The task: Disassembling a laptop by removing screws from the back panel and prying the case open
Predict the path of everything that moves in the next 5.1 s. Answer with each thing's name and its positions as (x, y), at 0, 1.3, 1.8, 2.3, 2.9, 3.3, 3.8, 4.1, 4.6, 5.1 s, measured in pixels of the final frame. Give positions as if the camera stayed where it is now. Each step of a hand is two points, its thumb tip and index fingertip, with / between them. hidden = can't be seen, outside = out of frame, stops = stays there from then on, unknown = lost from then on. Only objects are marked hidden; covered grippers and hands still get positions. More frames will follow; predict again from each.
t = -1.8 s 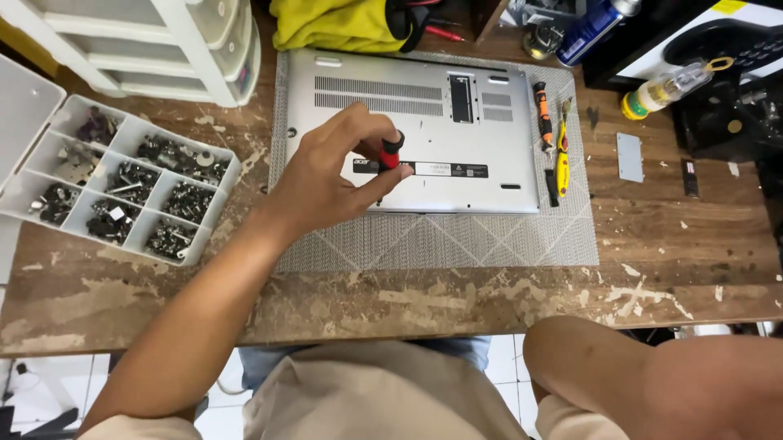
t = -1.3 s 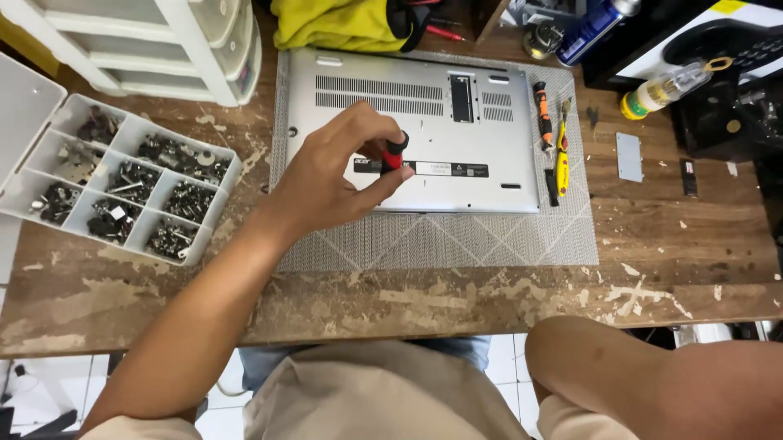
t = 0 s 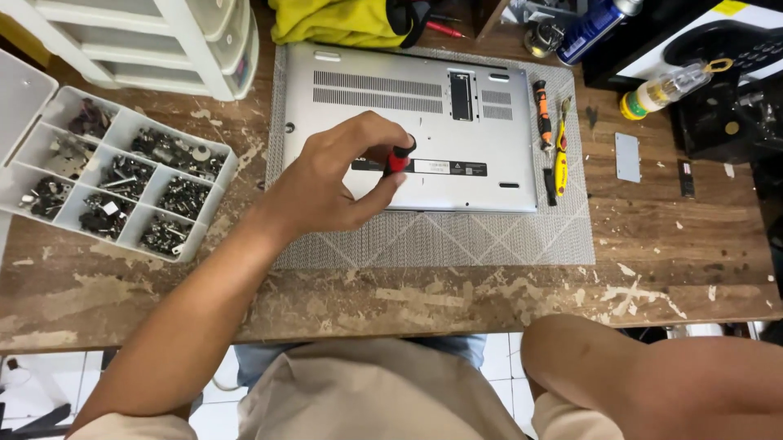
red and black screwdriver: (396, 163) (414, 168) (415, 162) (414, 162) (410, 160) (406, 163) (375, 140) (358, 124) (355, 125) (367, 137)
tiny screw: hidden hidden hidden hidden hidden hidden (396, 191) (393, 186) (396, 180) (406, 155)
left hand: (406, 175)/(414, 148) (419, 178)/(434, 154) (414, 169)/(435, 144) (429, 179)/(437, 143) (415, 164)/(431, 136) (426, 174)/(430, 140) (400, 134)/(365, 101) (368, 100)/(318, 72) (364, 101)/(309, 78) (386, 126)/(342, 104)
right hand: (589, 371)/(591, 372) (403, 197)/(402, 203) (398, 193)/(390, 196) (398, 190)/(399, 202) (401, 192)/(397, 198) (404, 196)/(401, 194) (409, 195)/(393, 189) (400, 202)/(391, 189) (397, 190)/(395, 185) (413, 160)/(404, 162)

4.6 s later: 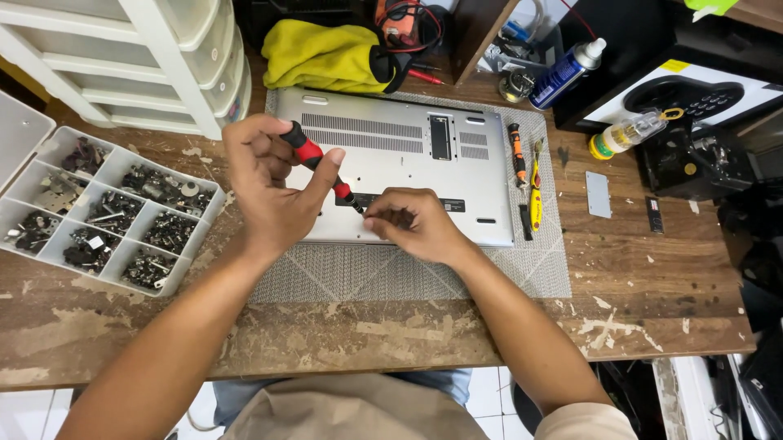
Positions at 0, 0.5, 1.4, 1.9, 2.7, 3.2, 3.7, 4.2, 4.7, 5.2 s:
red and black screwdriver: (323, 169) (330, 183) (337, 185) (337, 185) (338, 185) (340, 186) (338, 186) (337, 186) (362, 197) (449, 187)
tiny screw: (366, 218) (376, 194) hidden hidden hidden hidden hidden hidden hidden hidden
left hand: (332, 148)/(281, 128) (349, 172)/(306, 154) (355, 175)/(333, 165) (358, 173)/(340, 162) (362, 175)/(339, 163) (363, 177)/(342, 163) (360, 178)/(339, 163) (358, 179)/(341, 167) (377, 201)/(356, 180) (408, 226)/(416, 170)
right hand: (367, 227)/(364, 222) (382, 199)/(374, 201) (374, 200)/(368, 192) (369, 190)/(365, 191) (366, 188)/(362, 194) (368, 192)/(361, 197) (372, 195)/(365, 192) (370, 192)/(361, 195) (382, 217)/(368, 212) (435, 204)/(440, 184)

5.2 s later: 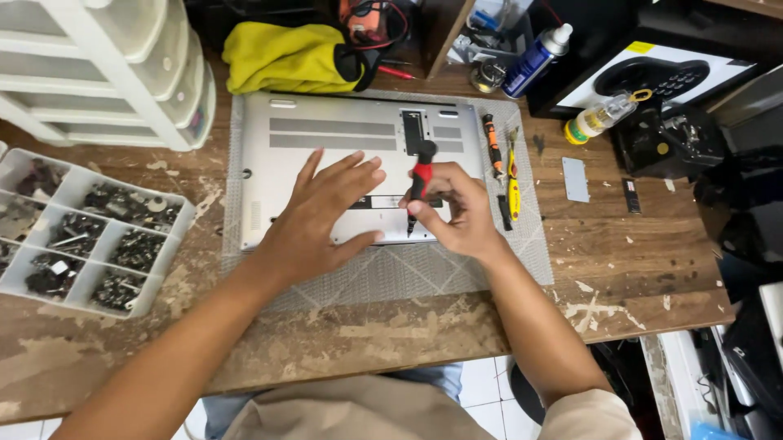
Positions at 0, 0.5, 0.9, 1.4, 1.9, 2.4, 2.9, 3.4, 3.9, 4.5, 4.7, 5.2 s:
red and black screwdriver: (418, 183) (469, 190) (461, 201) (459, 209) (459, 211) (464, 219) (448, 213) (452, 217) (462, 213) (452, 213) (461, 214) (467, 204)
left hand: (380, 226)/(380, 169) (392, 246)/(397, 182) (400, 246)/(406, 216) (400, 244)/(402, 218) (397, 245)/(400, 222) (406, 247)/(404, 226) (452, 230)/(467, 229) (458, 237)/(441, 229) (469, 218)/(488, 186) (486, 229)/(479, 201) (482, 216)/(497, 205) (469, 205)/(487, 203)
right hand: (406, 202)/(409, 181) (457, 207)/(501, 145) (449, 213)/(488, 167) (446, 218)/(483, 180) (441, 225)/(485, 192) (451, 242)/(477, 200) (444, 213)/(467, 211) (444, 234)/(434, 214) (459, 221)/(449, 224) (451, 220)/(439, 214) (453, 238)/(443, 214) (458, 217)/(432, 209)

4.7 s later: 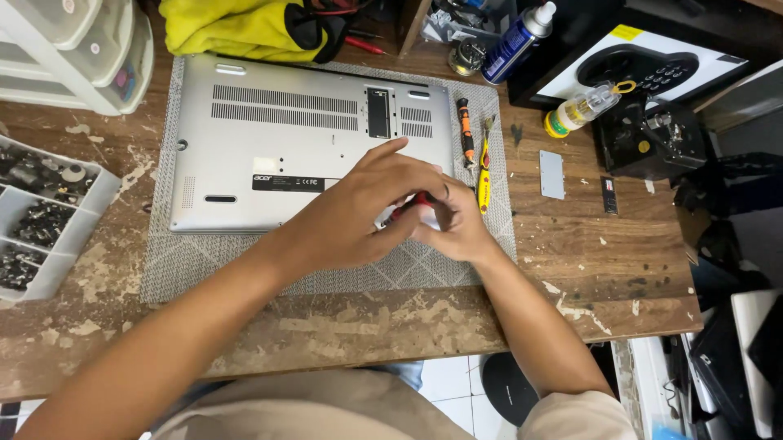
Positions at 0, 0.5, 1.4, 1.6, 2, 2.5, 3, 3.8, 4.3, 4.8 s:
red and black screwdriver: (410, 204) (419, 194) (420, 203) (412, 191) (424, 189) (420, 192) (420, 199) (422, 197) (430, 190) (429, 195)
left hand: (426, 207)/(446, 196) (415, 194)/(433, 194) (431, 231)/(429, 205) (432, 205)/(429, 191) (425, 209)/(440, 197) (435, 221)/(428, 157) (429, 231)/(405, 205) (428, 228)/(409, 214) (424, 218)/(426, 199) (416, 211)/(429, 192)
right hand: (404, 231)/(395, 204) (412, 208)/(386, 198) (422, 236)/(425, 211) (412, 213)/(409, 195) (421, 233)/(444, 207) (428, 193)/(444, 182) (421, 216)/(435, 200) (423, 214)/(418, 191) (426, 207)/(434, 186) (431, 208)/(427, 190)

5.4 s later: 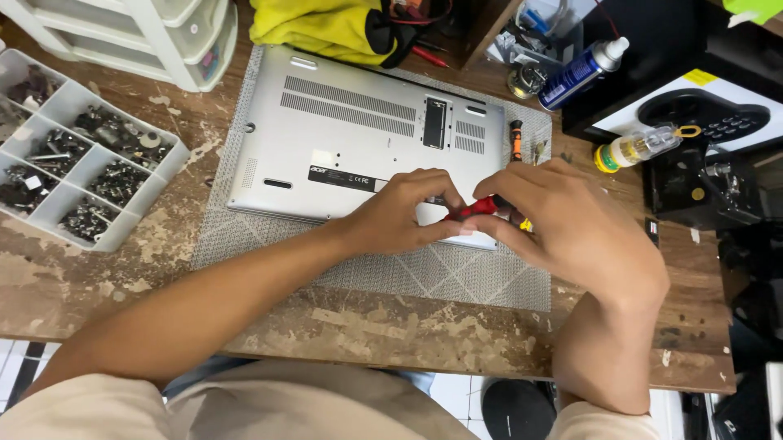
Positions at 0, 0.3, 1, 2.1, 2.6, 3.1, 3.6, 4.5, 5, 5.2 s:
red and black screwdriver: (475, 210) (480, 212) (472, 210) (466, 215) (469, 216) (530, 178) (546, 164) (518, 162) (484, 162) (483, 162)
left hand: (468, 232)/(460, 216) (463, 227)/(474, 214) (467, 235)/(457, 222) (466, 237)/(459, 221) (463, 233)/(464, 214) (442, 203)/(455, 177) (451, 193)/(453, 185) (334, 143)/(341, 146) (319, 153)/(325, 161) (318, 151)/(336, 158)
right hand: (470, 227)/(486, 205) (485, 222)/(474, 209) (465, 226)/(485, 207) (480, 218)/(476, 214) (483, 221)/(474, 220) (541, 194)/(541, 183) (571, 170)/(579, 154) (521, 169)/(530, 142) (483, 172)/(484, 143) (481, 170)/(482, 142)

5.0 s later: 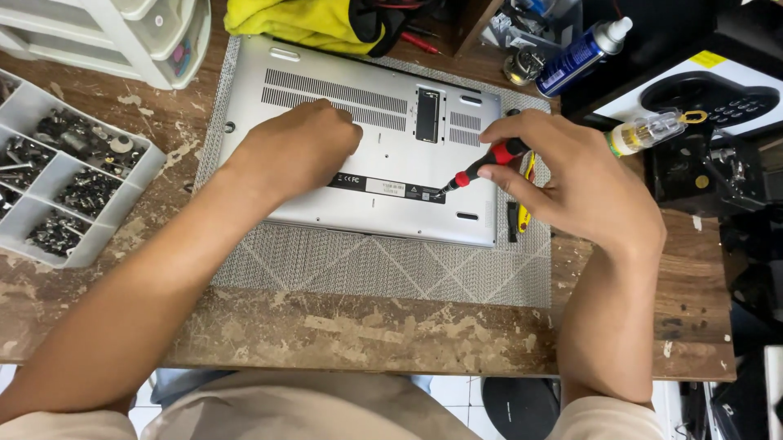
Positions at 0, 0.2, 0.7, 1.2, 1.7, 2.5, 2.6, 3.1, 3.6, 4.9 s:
red and black screwdriver: (486, 163) (485, 162) (488, 163) (490, 166) (489, 166) (523, 187) (535, 197) (547, 212) (553, 207) (555, 232)
left hand: (308, 154)/(315, 163) (307, 152)/(327, 158) (307, 150)/(330, 156) (316, 148)/(318, 160) (321, 151)/(319, 159) (415, 229)/(430, 218) (420, 252)/(446, 230) (485, 255)/(504, 222) (540, 241)/(547, 230) (560, 224)/(606, 195)
right hand: (485, 173)/(486, 142) (483, 172)/(484, 141) (490, 171)/(487, 141) (490, 175)/(489, 148) (491, 173)/(489, 149) (519, 191)/(519, 174) (537, 196)/(537, 178) (567, 208)/(550, 210) (561, 209)/(559, 201) (551, 227)/(562, 220)

